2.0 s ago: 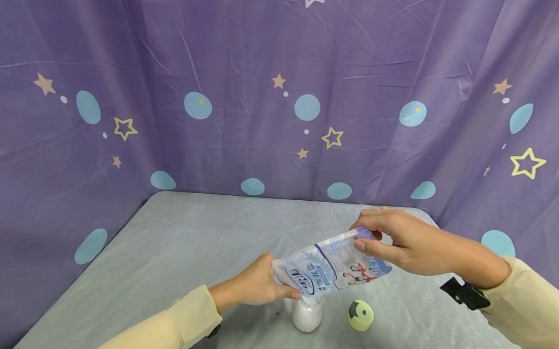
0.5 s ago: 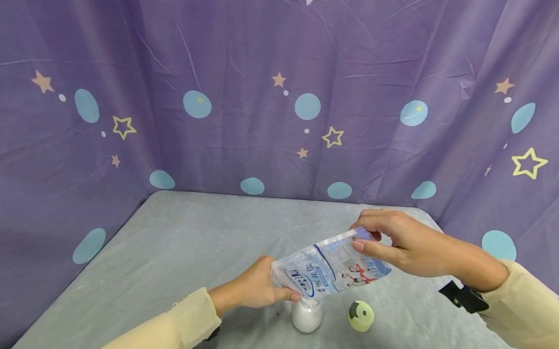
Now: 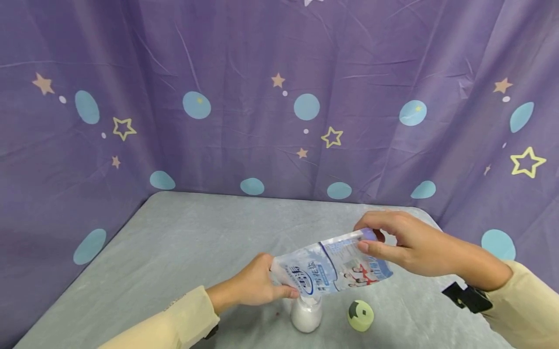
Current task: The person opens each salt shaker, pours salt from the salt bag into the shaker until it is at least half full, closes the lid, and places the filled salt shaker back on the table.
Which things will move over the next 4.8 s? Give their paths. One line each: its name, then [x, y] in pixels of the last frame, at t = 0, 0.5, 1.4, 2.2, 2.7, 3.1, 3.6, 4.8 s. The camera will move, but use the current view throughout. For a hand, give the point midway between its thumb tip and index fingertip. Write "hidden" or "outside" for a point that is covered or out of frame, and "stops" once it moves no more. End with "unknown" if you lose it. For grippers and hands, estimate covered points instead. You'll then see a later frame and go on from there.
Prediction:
blue and white salt bag: [332, 265] [333, 264] [333, 259] [327, 251] [322, 248] [318, 247] [312, 248] [316, 245]
left hand: [293, 292] [288, 285] [278, 263] [282, 238] [286, 229] [290, 224] [295, 220] [302, 217]
right hand: [354, 247] [361, 250] [365, 262] [352, 267] [344, 264] [329, 260] [322, 263] [326, 263]

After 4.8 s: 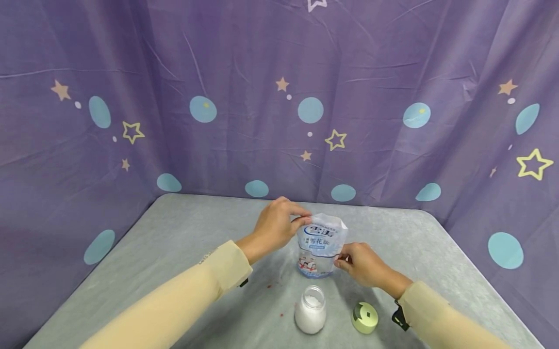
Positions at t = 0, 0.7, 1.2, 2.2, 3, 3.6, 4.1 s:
left hand: [306, 218] [302, 220] [286, 230] [279, 265] [280, 278] [279, 287] [280, 293]
right hand: [330, 264] [333, 263] [338, 266] [342, 279] [355, 305] [355, 317] [356, 321]

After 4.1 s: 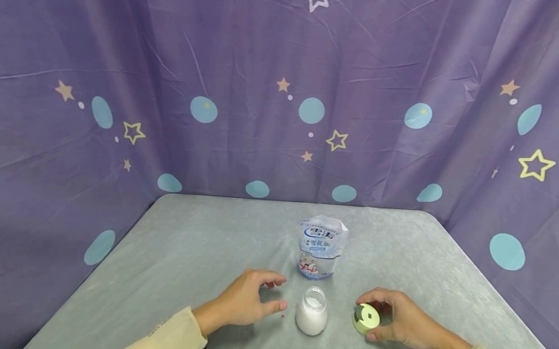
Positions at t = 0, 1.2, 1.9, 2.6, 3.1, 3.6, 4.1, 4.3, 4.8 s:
light green shaker lid: [366, 318] [354, 302] [348, 292] [338, 290] [332, 289] [322, 292] [319, 294] stops
left hand: [281, 293] [288, 303] [298, 305] [307, 314] [313, 314] stops
right hand: [357, 322] [343, 301] [338, 292] [329, 290] [322, 289] [313, 291] [307, 294] stops

